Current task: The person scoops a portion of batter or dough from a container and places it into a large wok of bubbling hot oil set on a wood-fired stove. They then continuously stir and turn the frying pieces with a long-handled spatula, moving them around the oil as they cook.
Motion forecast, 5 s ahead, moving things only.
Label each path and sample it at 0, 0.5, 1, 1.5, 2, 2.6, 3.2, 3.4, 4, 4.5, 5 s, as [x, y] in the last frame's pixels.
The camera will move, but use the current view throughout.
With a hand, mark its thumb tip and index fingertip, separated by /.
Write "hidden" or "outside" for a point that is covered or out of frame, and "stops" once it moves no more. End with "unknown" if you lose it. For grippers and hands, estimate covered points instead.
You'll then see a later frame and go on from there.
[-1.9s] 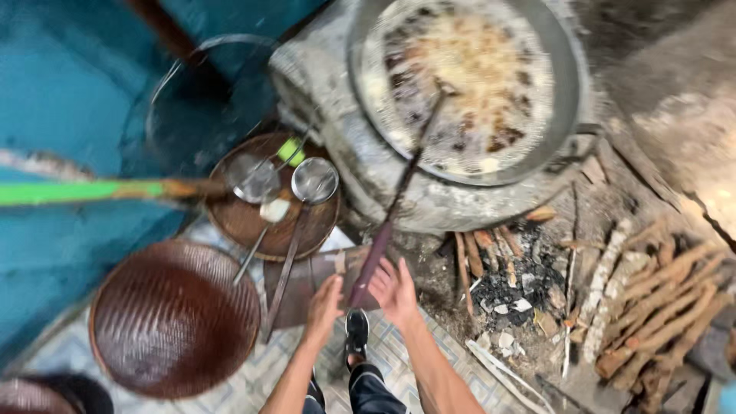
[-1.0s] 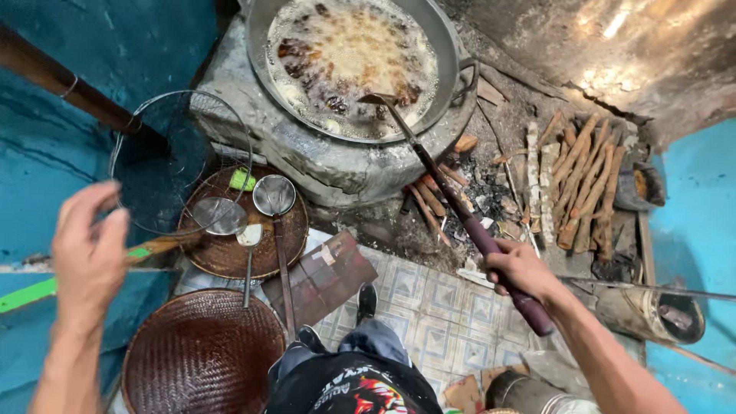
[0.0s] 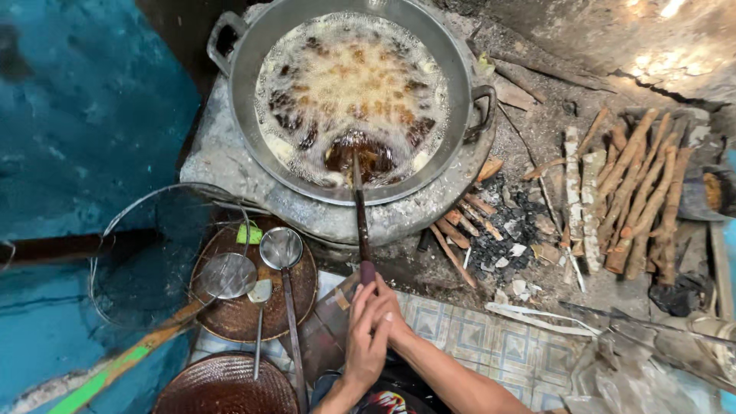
long metal spatula with maroon handle: [361, 219] [361, 188] [355, 158] [355, 130] [363, 138] [373, 185] [378, 222] [377, 238] [364, 260] [352, 219] [352, 184]
left hand: [388, 317]/[387, 297] [378, 267]/[377, 250] [350, 219]/[341, 216] [355, 185]/[364, 195] [362, 192]/[374, 210] [367, 244]/[380, 259] [371, 290]/[384, 298] [371, 313]/[385, 320] [383, 352]/[392, 349] [378, 285]/[378, 287] [372, 241]/[375, 239]
right hand: [358, 296]/[364, 281] [356, 243]/[357, 239] [350, 196]/[351, 193] [347, 146]/[349, 147] [353, 156]/[356, 157] [363, 203]/[365, 202] [366, 242]/[360, 252] [366, 261]/[362, 268] [357, 280]/[359, 289] [346, 243]/[347, 251] [347, 203]/[350, 212]

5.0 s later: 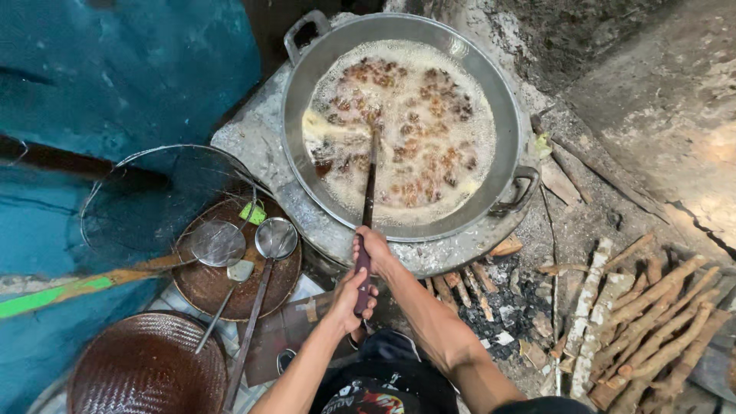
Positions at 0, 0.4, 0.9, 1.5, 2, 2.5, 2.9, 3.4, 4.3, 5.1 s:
long metal spatula with maroon handle: [368, 207] [387, 180] [410, 179] [403, 214] [390, 242] [366, 265] [346, 277] [322, 296] [335, 296] [376, 232]
left hand: [364, 270]/[367, 269] [382, 237]/[385, 236] [397, 237]/[401, 241] [385, 279]/[388, 285] [366, 308]/[368, 315] [336, 342]/[342, 343] [295, 390]/[307, 369] outside outside/[305, 381] [374, 326]/[371, 283]
right hand: [355, 224]/[354, 234] [374, 194]/[372, 204] [393, 194]/[391, 203] [383, 232]/[382, 241] [368, 259]/[364, 269] [342, 281]/[338, 294] [327, 287]/[316, 300] [281, 326]/[271, 337] [297, 336]/[288, 348] [362, 253]/[355, 269]

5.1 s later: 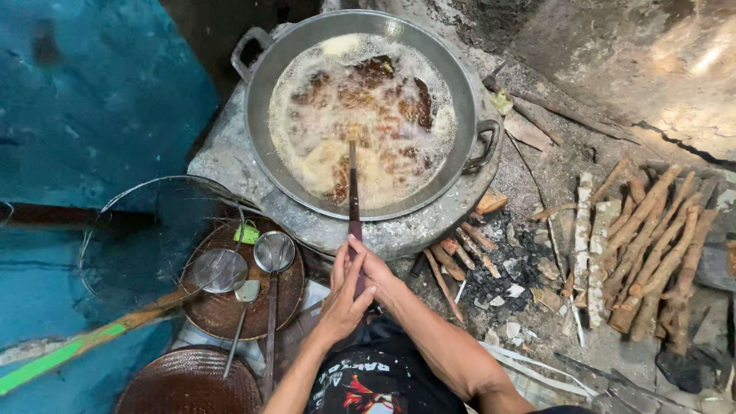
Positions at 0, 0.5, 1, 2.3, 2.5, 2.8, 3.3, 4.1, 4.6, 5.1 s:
long metal spatula with maroon handle: [354, 207] [360, 172] [378, 147] [456, 287] [446, 299] [429, 289] [398, 252] [384, 191] [375, 155] [361, 147]
left hand: [373, 289]/[361, 252] [380, 241]/[358, 215] [411, 331]/[412, 326] [306, 381]/[304, 373] [314, 398]/[311, 394] [305, 392]/[301, 390] [304, 385]/[299, 388] [302, 376]/[297, 384] [337, 303]/[340, 309] [361, 196]/[373, 209]
right hand: [348, 230]/[345, 247] [356, 195]/[352, 209] [379, 177]/[378, 191] [517, 411]/[512, 405] outside/[494, 412] [462, 376]/[458, 378] [406, 308]/[408, 316] [381, 231]/[381, 238] [373, 190]/[372, 198] [357, 164]/[352, 183]

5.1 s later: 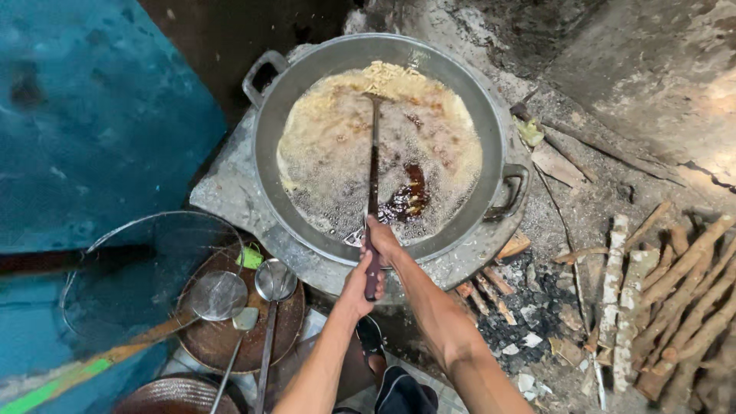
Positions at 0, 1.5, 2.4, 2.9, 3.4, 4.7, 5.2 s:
long metal spatula with maroon handle: [374, 190] [328, 306] [324, 303] [345, 247] [369, 201] [391, 332] [384, 378]
left hand: [370, 245]/[381, 260] [294, 412]/outside [287, 390]/[301, 393] [326, 313]/[332, 323] [352, 258]/[358, 270] outside outside
right hand: [368, 208]/[361, 228] [309, 346]/[301, 371] [311, 317]/[299, 345] [334, 258]/[325, 278] [358, 212]/[351, 225] [364, 358]/[355, 379] outside

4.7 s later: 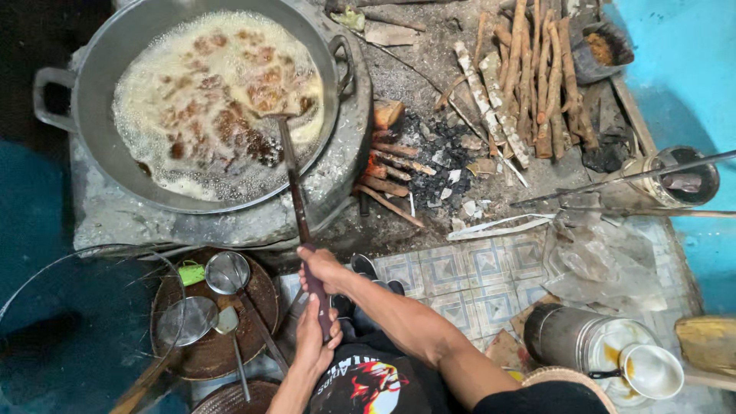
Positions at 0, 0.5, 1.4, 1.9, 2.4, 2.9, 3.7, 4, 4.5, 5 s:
long metal spatula with maroon handle: [300, 213] [314, 244] [332, 233] [321, 216] [283, 193] [283, 201] [249, 179] [265, 199] [305, 225] [390, 238]
left hand: [312, 297]/[325, 303] [341, 334]/[355, 330] [391, 348]/[393, 349] [329, 334]/[329, 325] [344, 302]/[345, 290] [349, 255]/[342, 252] [301, 216]/[304, 223] [325, 239]/[325, 247] [362, 260]/[365, 261] [437, 261]/[442, 263]
right hand: [295, 246]/[299, 264] [319, 284]/[325, 292] [364, 280]/[370, 279] [407, 297]/[410, 290] [361, 283]/[365, 279] [334, 283]/[341, 277] [294, 251]/[300, 237] [321, 272]/[328, 261] [377, 304]/[367, 279] [477, 315]/[459, 301]

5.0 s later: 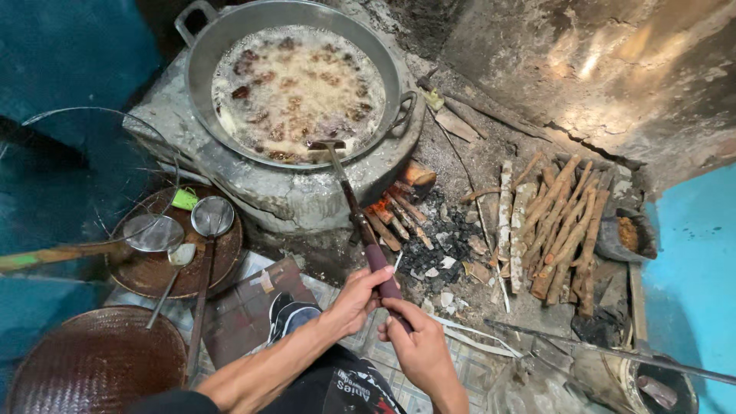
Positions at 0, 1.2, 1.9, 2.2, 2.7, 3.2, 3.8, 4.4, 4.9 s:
long metal spatula with maroon handle: [360, 224] [299, 144] [302, 104] [300, 92] [300, 99] [300, 117] [301, 135] [303, 157] [305, 163]
left hand: [386, 270]/[389, 278] [306, 190]/[312, 197] [314, 134]/[317, 145] [314, 120]/[316, 133] [318, 133]/[322, 138] [316, 149]/[321, 155] [317, 169]/[322, 175] [317, 196]/[322, 200] [317, 206]/[324, 207]
right hand: [390, 321]/[382, 305] [293, 195]/[296, 179] [305, 163]/[308, 150] [301, 152]/[304, 140] [301, 173]/[306, 156] [298, 190]/[302, 171] [298, 206]/[302, 188] [296, 223]/[303, 207] [304, 238]/[312, 218]

